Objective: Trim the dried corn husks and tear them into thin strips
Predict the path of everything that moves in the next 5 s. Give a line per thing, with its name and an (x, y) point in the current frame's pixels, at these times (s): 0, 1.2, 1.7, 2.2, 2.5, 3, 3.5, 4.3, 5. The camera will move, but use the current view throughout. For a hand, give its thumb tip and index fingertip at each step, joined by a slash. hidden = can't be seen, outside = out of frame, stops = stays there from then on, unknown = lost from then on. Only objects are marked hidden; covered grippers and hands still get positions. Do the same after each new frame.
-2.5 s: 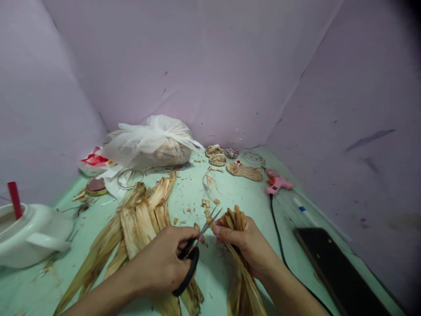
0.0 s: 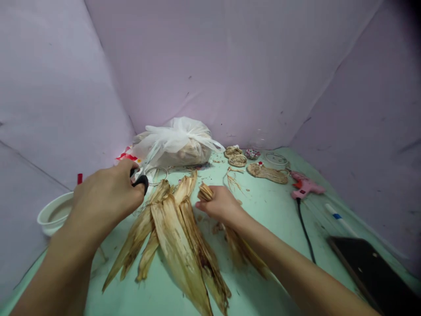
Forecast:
black-handled scissors: (139, 178) (208, 241) (237, 256) (247, 260) (212, 241) (218, 245) (217, 210) (199, 199) (211, 203)
bundle of dried corn husks: (236, 233) (310, 247) (320, 249) (327, 251) (342, 249) (352, 243) (284, 249) (253, 252) (261, 256)
brown-tipped dried corn husk: (205, 252) (255, 218) (267, 221) (268, 222) (278, 217) (285, 224) (257, 274) (234, 247) (241, 253)
left hand: (143, 177)/(136, 176) (216, 219)/(216, 233) (238, 242)/(243, 260) (246, 244)/(252, 259) (218, 234)/(222, 239) (217, 229)/(228, 241) (238, 222)/(219, 204) (216, 209)/(203, 197) (229, 217)/(213, 201)
right hand: (199, 207)/(204, 205) (289, 204)/(296, 207) (299, 206)/(305, 211) (303, 208)/(311, 213) (321, 206)/(330, 214) (328, 203)/(340, 205) (244, 223)/(245, 217) (222, 222)/(223, 223) (228, 235)/(222, 235)

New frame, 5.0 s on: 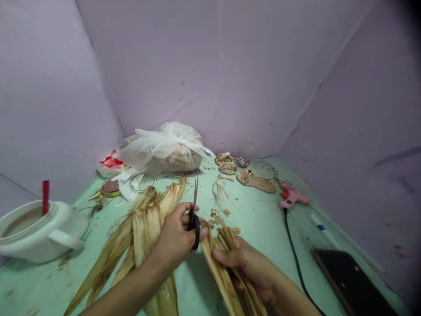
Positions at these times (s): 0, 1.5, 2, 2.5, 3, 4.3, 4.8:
black-handled scissors: (194, 215) (198, 243) (201, 243) (202, 246) hidden (157, 192) (180, 202)
bundle of dried corn husks: (242, 275) (259, 275) (262, 274) (263, 279) (266, 284) (266, 258) (246, 269)
brown-tipped dried corn husk: (220, 273) (251, 278) (255, 278) (258, 285) (261, 288) (268, 263) (249, 273)
wide pale dried corn husk: (151, 249) (151, 249) (151, 249) (151, 249) (151, 249) (151, 262) (196, 275)
left hand: (211, 231)/(196, 212) (198, 261)/(206, 258) (195, 265)/(208, 257) (197, 269)/(210, 266) unknown
right hand: (209, 252)/(203, 251) (221, 237)/(232, 248) (225, 235)/(222, 243) (221, 244)/(222, 252) (222, 251)/(221, 259) (245, 228)/(246, 231) (219, 239)/(212, 234)

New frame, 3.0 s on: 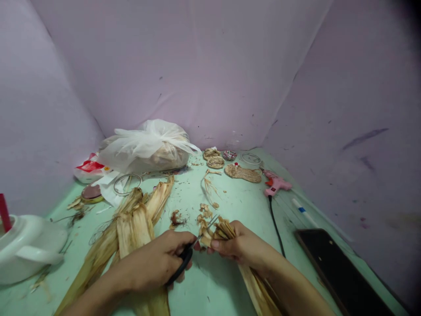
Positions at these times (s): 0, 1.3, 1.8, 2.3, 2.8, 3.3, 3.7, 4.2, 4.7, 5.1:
black-handled scissors: hidden (143, 193) (164, 201) (172, 212) (152, 200) (180, 218) (180, 215) (183, 243) (186, 239) (184, 236)
bundle of dried corn husks: (251, 271) (249, 246) (232, 259) (234, 261) (245, 260) (226, 271) (228, 265) (246, 256) (237, 243) (242, 241)
brown-tipped dried corn husk: (246, 276) (252, 251) (235, 262) hidden hidden hidden hidden hidden hidden hidden
wide pale dried corn husk: (137, 241) (137, 266) (176, 275) (205, 267) (219, 261) (207, 276) (209, 268) (224, 259) (219, 248) (227, 247)
right hand: (208, 245)/(209, 252) (229, 220)/(231, 222) (206, 233)/(200, 229) (206, 247)/(195, 230) (216, 240)/(209, 227) (200, 245)/(189, 247) (198, 242)/(195, 232) (214, 233)/(210, 226) (213, 242)/(204, 230) (217, 232)/(215, 223)

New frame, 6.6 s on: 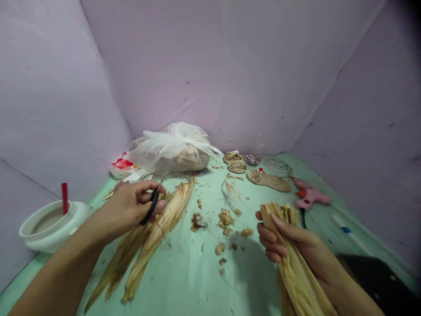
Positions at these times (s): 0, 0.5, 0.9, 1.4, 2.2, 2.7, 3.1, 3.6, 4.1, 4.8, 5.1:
black-handled scissors: (155, 197) (172, 205) (171, 202) (148, 181) (232, 251) (202, 232) (211, 243) (214, 251) (212, 253) (203, 244) (207, 248)
bundle of dried corn husks: (294, 262) (282, 270) (278, 272) (272, 272) (264, 275) (299, 263) (283, 266) (278, 275) (279, 274) (282, 262) (276, 263)
long yellowish dried corn husk: (157, 233) (157, 233) (149, 246) (142, 230) (245, 269) (288, 262) (267, 269) (261, 277) (267, 280) (274, 259) (259, 260)
left hand: (167, 203)/(165, 197) (165, 214)/(170, 207) (168, 209)/(172, 201) (158, 200)/(156, 180) (261, 295)/(249, 261) (216, 244)/(214, 240) (201, 258)/(210, 255) (202, 265)/(212, 260) (201, 271)/(209, 274) (209, 258)/(218, 247) (208, 265)/(216, 265)
right hand: (269, 218)/(257, 220) (248, 229)/(252, 229) (244, 232)/(247, 231) (240, 235)/(246, 236) (239, 241)/(238, 240) (268, 232)/(260, 225) (248, 241)/(257, 236) (239, 251)/(244, 249) (241, 250)/(244, 247) (259, 223)/(258, 229) (249, 230)/(250, 225)

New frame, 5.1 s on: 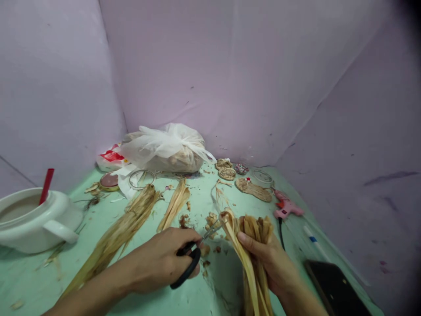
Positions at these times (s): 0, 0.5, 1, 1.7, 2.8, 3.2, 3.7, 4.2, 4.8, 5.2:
black-handled scissors: (195, 248) (198, 251) (198, 255) (200, 254) (204, 265) (205, 264) (206, 263) (206, 268) stops
bundle of dried corn husks: (257, 264) (254, 269) (248, 276) (253, 280) (250, 281) (252, 286) (253, 282) outside outside outside
long yellowish dried corn husk: (245, 260) (240, 270) (241, 289) (252, 287) (254, 286) (253, 289) (255, 288) outside outside outside
left hand: (196, 264)/(202, 264) (192, 275)/(203, 261) (192, 278)/(203, 268) (197, 271)/(201, 270) (201, 290)/(212, 272) (201, 297)/(213, 281) (198, 295)/(213, 278) (201, 297)/(212, 280) (205, 306)/(220, 274) (214, 294)/(220, 263)
right hand: (236, 233)/(236, 229) (229, 243)/(233, 247) (220, 250)/(232, 258) (223, 247)/(223, 245) (225, 244)/(231, 255) (222, 253)/(224, 263) (223, 250)/(220, 257) (225, 262)/(224, 259) (230, 264)/(232, 264) (235, 262)/(232, 254)

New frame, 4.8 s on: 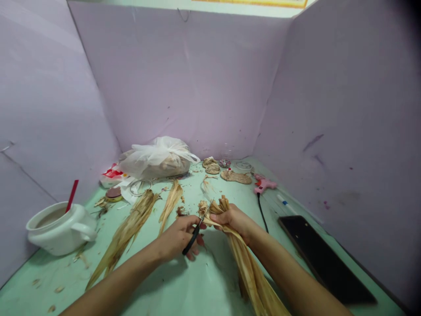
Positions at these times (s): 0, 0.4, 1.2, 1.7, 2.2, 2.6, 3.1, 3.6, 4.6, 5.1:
black-handled scissors: (196, 231) (196, 230) (186, 204) (202, 242) (182, 217) (171, 202) (192, 216) (186, 213) (197, 226) (195, 231)
bundle of dried corn husks: (240, 251) (246, 257) (233, 214) (249, 201) (268, 194) (244, 205) (222, 217) (227, 220) (228, 220) (227, 227)
long yellowish dried corn husk: (241, 248) (246, 251) (231, 222) hidden hidden hidden hidden hidden hidden hidden
narrow tan dried corn husk: (169, 205) (169, 205) (169, 205) (169, 205) (169, 205) (172, 194) (204, 217) (219, 220) (227, 224) (225, 231)
left hand: (196, 249)/(206, 232) (201, 241)/(206, 226) (192, 215)/(192, 210) (198, 255)/(206, 255) unknown
right hand: (208, 218)/(212, 220) (211, 216)/(212, 215) (232, 191)/(232, 187) (255, 177)/(259, 179) (280, 173)/(283, 174) (236, 189)/(241, 191) (212, 197)/(208, 200) (212, 202)/(212, 203) (209, 208)/(208, 206) (207, 211)/(207, 210)

